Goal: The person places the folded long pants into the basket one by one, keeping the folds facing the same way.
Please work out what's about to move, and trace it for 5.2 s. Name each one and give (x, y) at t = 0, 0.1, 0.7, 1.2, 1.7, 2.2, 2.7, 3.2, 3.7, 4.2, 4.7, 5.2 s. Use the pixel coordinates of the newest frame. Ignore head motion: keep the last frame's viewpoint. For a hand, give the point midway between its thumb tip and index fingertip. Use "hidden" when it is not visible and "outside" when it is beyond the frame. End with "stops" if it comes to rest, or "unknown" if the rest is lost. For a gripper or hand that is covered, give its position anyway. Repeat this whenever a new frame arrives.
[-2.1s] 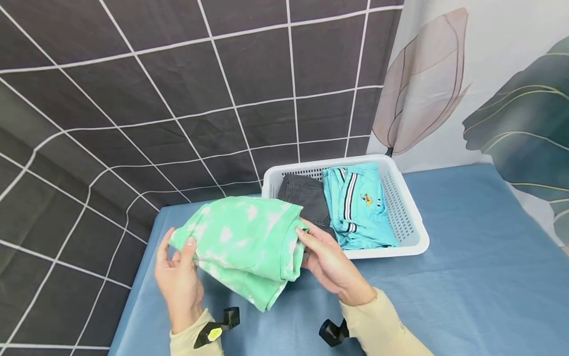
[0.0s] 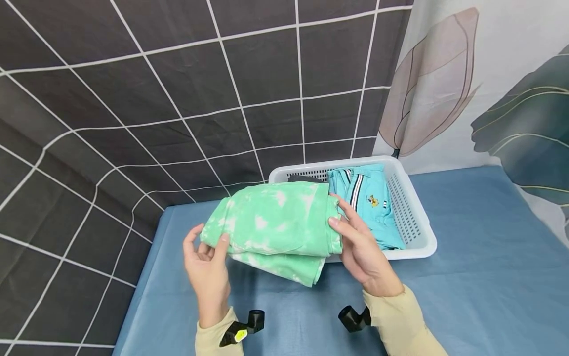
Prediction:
folded green tie-dye pants: (276, 227) (277, 227) (282, 223) (292, 220) (302, 216) (311, 214) (314, 213) (316, 212) (319, 211) (323, 208) (327, 206) (333, 204)
left hand: (217, 231) (217, 231) (222, 231) (230, 231) (239, 230) (246, 231) (250, 232) (256, 232) (259, 232) (263, 232) (270, 232) (277, 234)
right hand: (333, 207) (334, 206) (341, 203) (350, 198) (363, 194) (370, 192) (375, 189) (375, 191) (376, 191) (380, 188) (385, 187) (392, 186)

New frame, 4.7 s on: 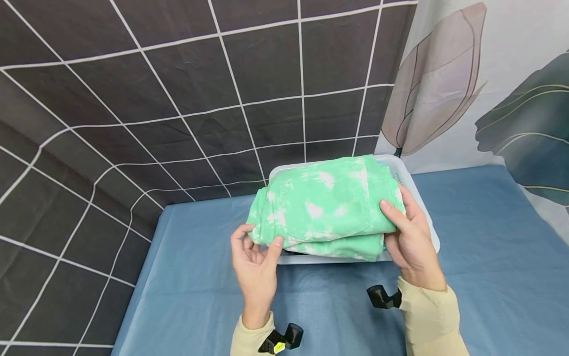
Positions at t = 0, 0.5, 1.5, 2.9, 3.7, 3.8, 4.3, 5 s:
folded green tie-dye pants: (329, 207) (334, 204) (345, 201) (341, 204) (341, 206) (340, 206) (339, 209) (337, 209)
left hand: (271, 233) (277, 234) (291, 237) stops
right hand: (389, 187) (395, 186) (406, 184) (399, 183) (395, 185) (395, 185) (389, 187) (373, 217)

